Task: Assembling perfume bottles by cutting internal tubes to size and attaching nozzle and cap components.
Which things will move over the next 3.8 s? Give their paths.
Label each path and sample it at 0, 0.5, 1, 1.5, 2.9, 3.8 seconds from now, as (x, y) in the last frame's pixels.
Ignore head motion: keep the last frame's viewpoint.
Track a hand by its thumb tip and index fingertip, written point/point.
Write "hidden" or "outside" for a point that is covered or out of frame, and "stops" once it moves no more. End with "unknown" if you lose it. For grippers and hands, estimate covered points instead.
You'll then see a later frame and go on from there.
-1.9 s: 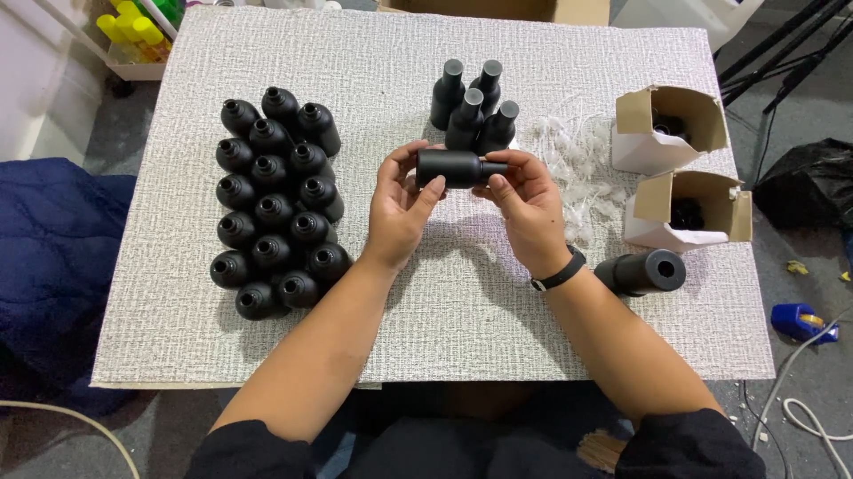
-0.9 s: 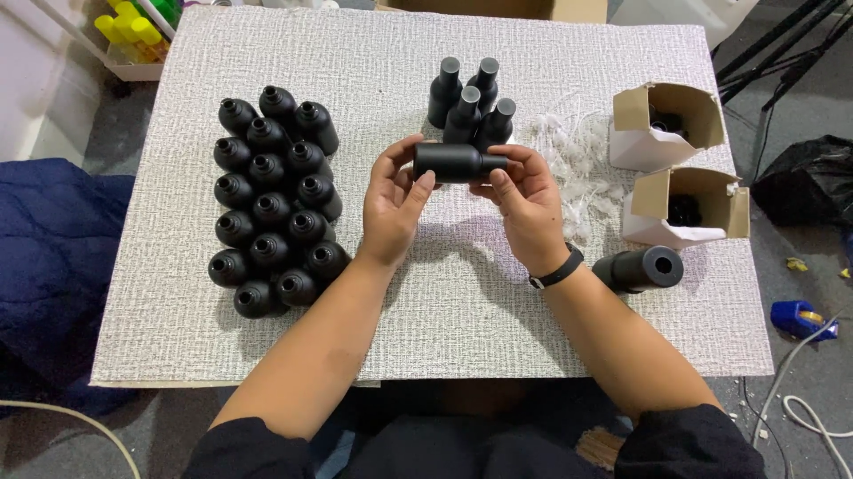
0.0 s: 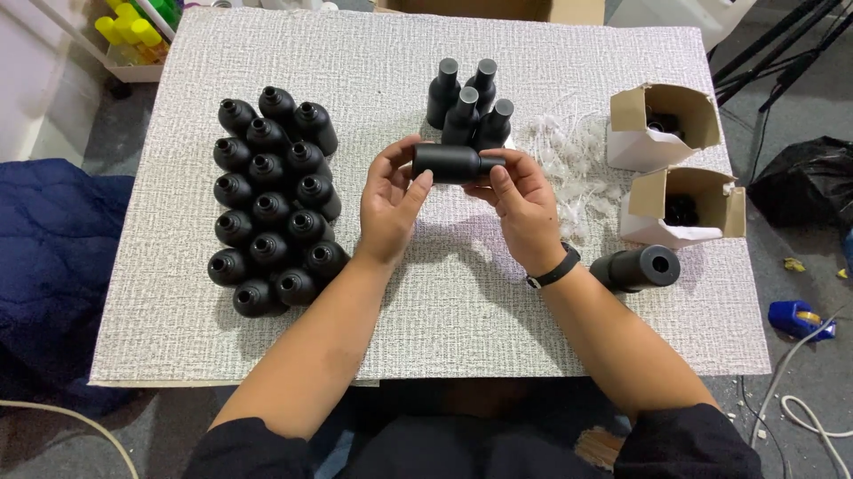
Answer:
black capped bottle: (454, 162) (454, 164) (457, 165) (455, 168) (457, 166) (446, 188)
left hand: (426, 174)/(414, 141) (427, 174)/(418, 146) (433, 178)/(424, 141) (435, 182)/(423, 150) (442, 182)/(428, 147) (431, 197)/(421, 168)
right hand: (500, 167)/(485, 151) (495, 169)/(487, 147) (502, 165)/(493, 149) (500, 165)/(492, 151) (499, 169)/(495, 155) (483, 184)/(476, 176)

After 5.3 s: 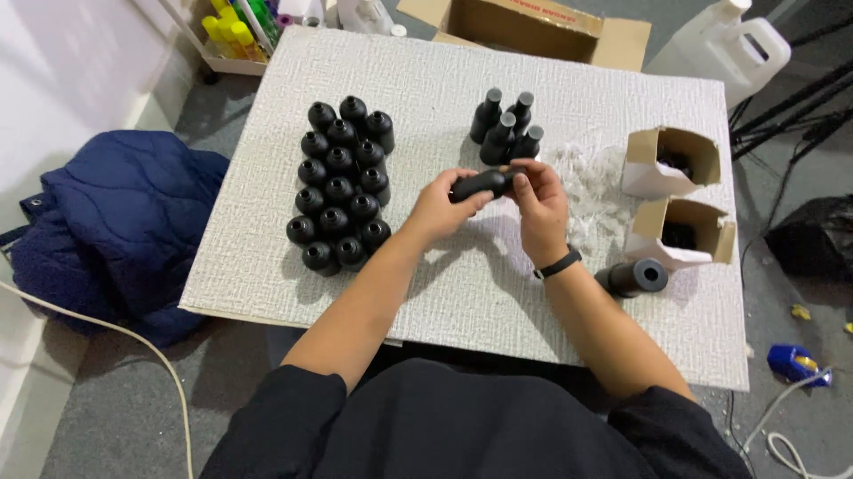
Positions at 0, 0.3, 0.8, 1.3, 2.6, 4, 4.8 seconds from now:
black capped bottle: (482, 185) (463, 181) (469, 204) (453, 137) (437, 95) stops
black capped bottle: (526, 145) (526, 145) (526, 145) (526, 145) (526, 145) (519, 88) (514, 75)
black-handled scissors: hidden hidden hidden (520, 181) (520, 181) (525, 167) (492, 217)
left hand: (489, 198)/(473, 176) (468, 194)/(452, 171) (459, 248)/(434, 196) (464, 260)/(447, 210) (463, 259)/(450, 212) (536, 246)/(536, 195) (483, 234)/(475, 241)
right hand: (520, 171)/(515, 160) (507, 164)/(498, 151) (483, 191)/(481, 176) (455, 120)/(454, 108) (442, 80)/(435, 60) (525, 73)/(518, 67) (520, 58)/(512, 52)

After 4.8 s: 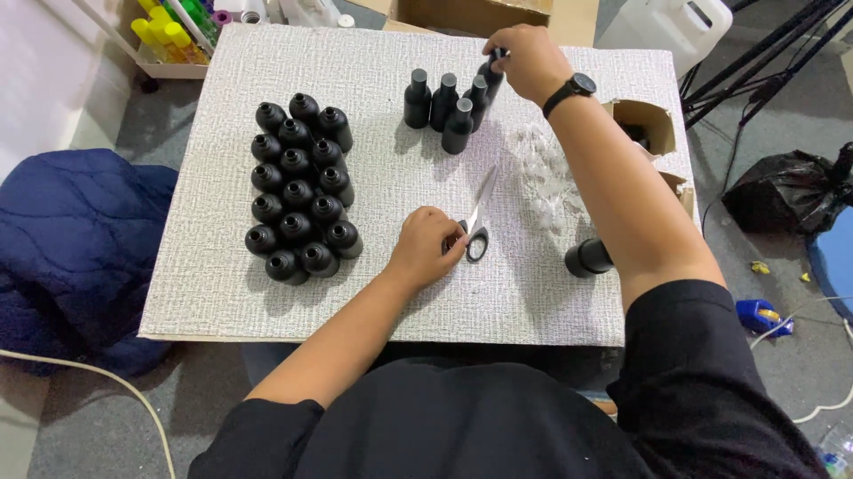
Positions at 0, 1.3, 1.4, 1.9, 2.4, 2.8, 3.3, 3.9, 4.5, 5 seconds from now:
black capped bottle: (490, 79) (461, 77) stops
black capped bottle: (457, 128) (506, 106) (505, 94) (494, 86) stops
white spray pump with clear tube: hidden hidden hidden hidden hidden hidden (578, 166) (423, 230) (433, 213) (418, 214)
left hand: (465, 240)/(459, 247) (462, 239)/(461, 241) (462, 238)/(460, 243) (470, 246)/(465, 238) (441, 240)/(460, 221) (427, 238)/(453, 220) (437, 233)/(453, 217) (436, 208)/(436, 183) (430, 195)/(429, 194) (406, 186)/(406, 190)
right hand: (497, 60)/(489, 55) (516, 87)/(512, 83) (515, 75)/(511, 71) (508, 90)/(497, 57) (529, 176)/(551, 174) (543, 178)/(555, 178) (587, 145)/(593, 147) (461, 201)/(462, 204) (452, 203)/(453, 188) (444, 242)/(461, 237)

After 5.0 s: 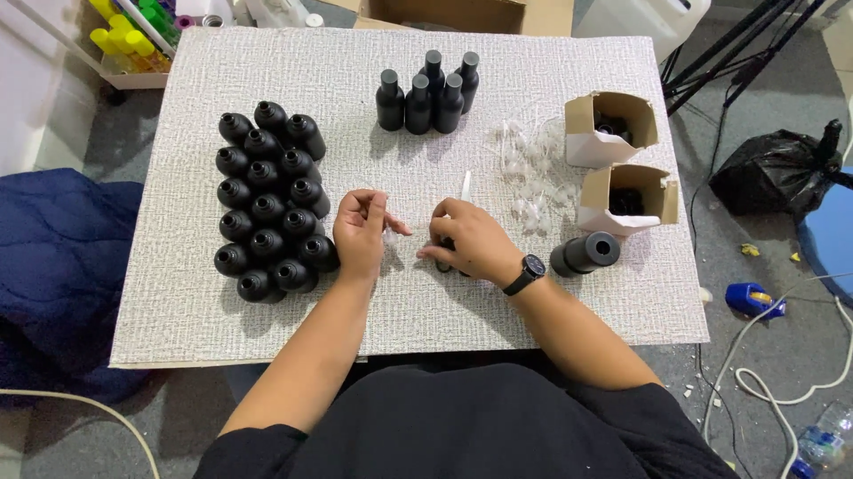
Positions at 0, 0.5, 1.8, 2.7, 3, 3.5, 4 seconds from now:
black-handled scissors: (461, 221) (460, 226) (480, 237) (467, 149) (477, 150) (476, 155) (476, 161)
white spray pump with clear tube: (393, 224) (399, 216) (399, 216) (429, 188) (439, 196) (436, 209) (435, 212)
left hand: (379, 195)/(379, 199) (398, 201)/(400, 205) (392, 202)/(393, 205) (426, 172)/(432, 171) (435, 186)/(441, 198) (444, 202)/(442, 212) (446, 205)/(442, 213)
right hand: (423, 251)/(441, 245) (432, 243)/(448, 236) (493, 262)/(507, 257) (439, 175)/(451, 172) (437, 172)/(454, 167) (435, 183)/(451, 174) (435, 183)/(452, 173)

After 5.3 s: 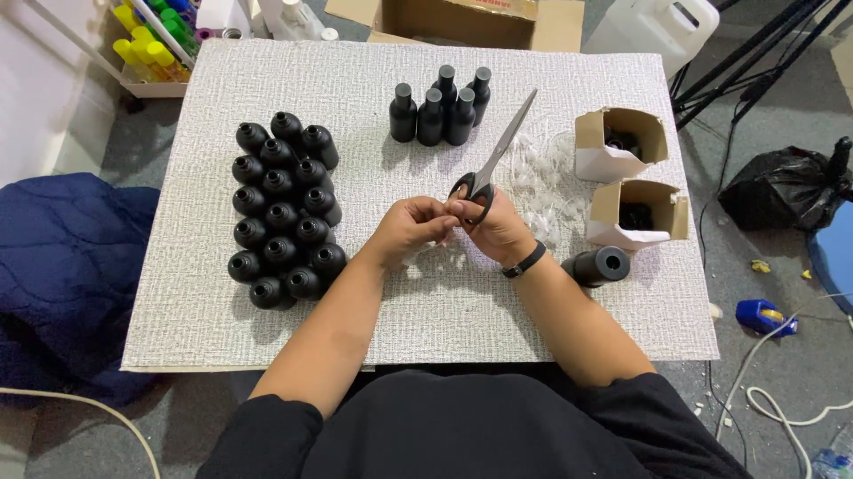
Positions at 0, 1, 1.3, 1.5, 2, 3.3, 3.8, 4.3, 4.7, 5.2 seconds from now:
black-handled scissors: (488, 169) (487, 170) (495, 165) (475, 168) (449, 184) (456, 181) (443, 188) (435, 194) stops
white spray pump with clear tube: (448, 226) (449, 229) (447, 220) (438, 208) (425, 195) (422, 194) (423, 192) (421, 188) stops
left hand: (457, 221)/(449, 225) (456, 227)/(453, 226) (451, 217)/(450, 213) (435, 196)/(434, 192) (425, 183)/(427, 180) (425, 183)/(422, 176) stops
right hand: (451, 202)/(460, 197) (452, 206)/(460, 200) (457, 195)/(465, 190) (449, 204)/(458, 193) (440, 222)/(450, 211) (445, 206)/(432, 200) (428, 219)/(427, 217) (421, 228)/(436, 229) stops

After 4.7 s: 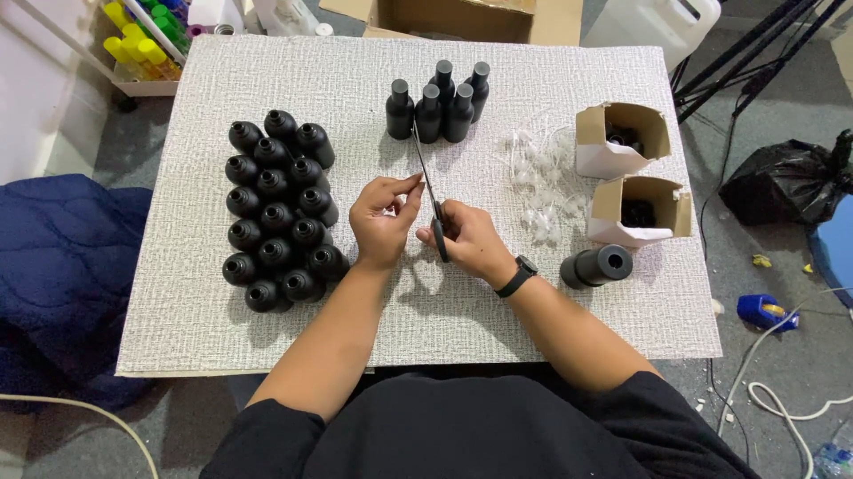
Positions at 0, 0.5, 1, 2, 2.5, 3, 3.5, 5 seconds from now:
black-handled scissors: (432, 196) (430, 196) (431, 197) (431, 197) (432, 200) (441, 198) (453, 195) (507, 165)
white spray pump with clear tube: (416, 189) (415, 188) (415, 186) (416, 186) (420, 186) (430, 184) (447, 178) (431, 164)
left hand: (427, 186)/(419, 176) (426, 187)/(420, 177) (421, 184)/(419, 173) (422, 185)/(421, 175) (424, 189)/(424, 178) (435, 183)/(437, 172) (448, 174)/(454, 170) (427, 162)/(428, 156)
right hand: (418, 231)/(435, 232) (417, 232)/(432, 233) (418, 231)/(435, 232) (417, 226)/(431, 232) (408, 228)/(421, 242) (417, 220)/(425, 243) (432, 211)/(432, 233) (496, 170)/(479, 187)

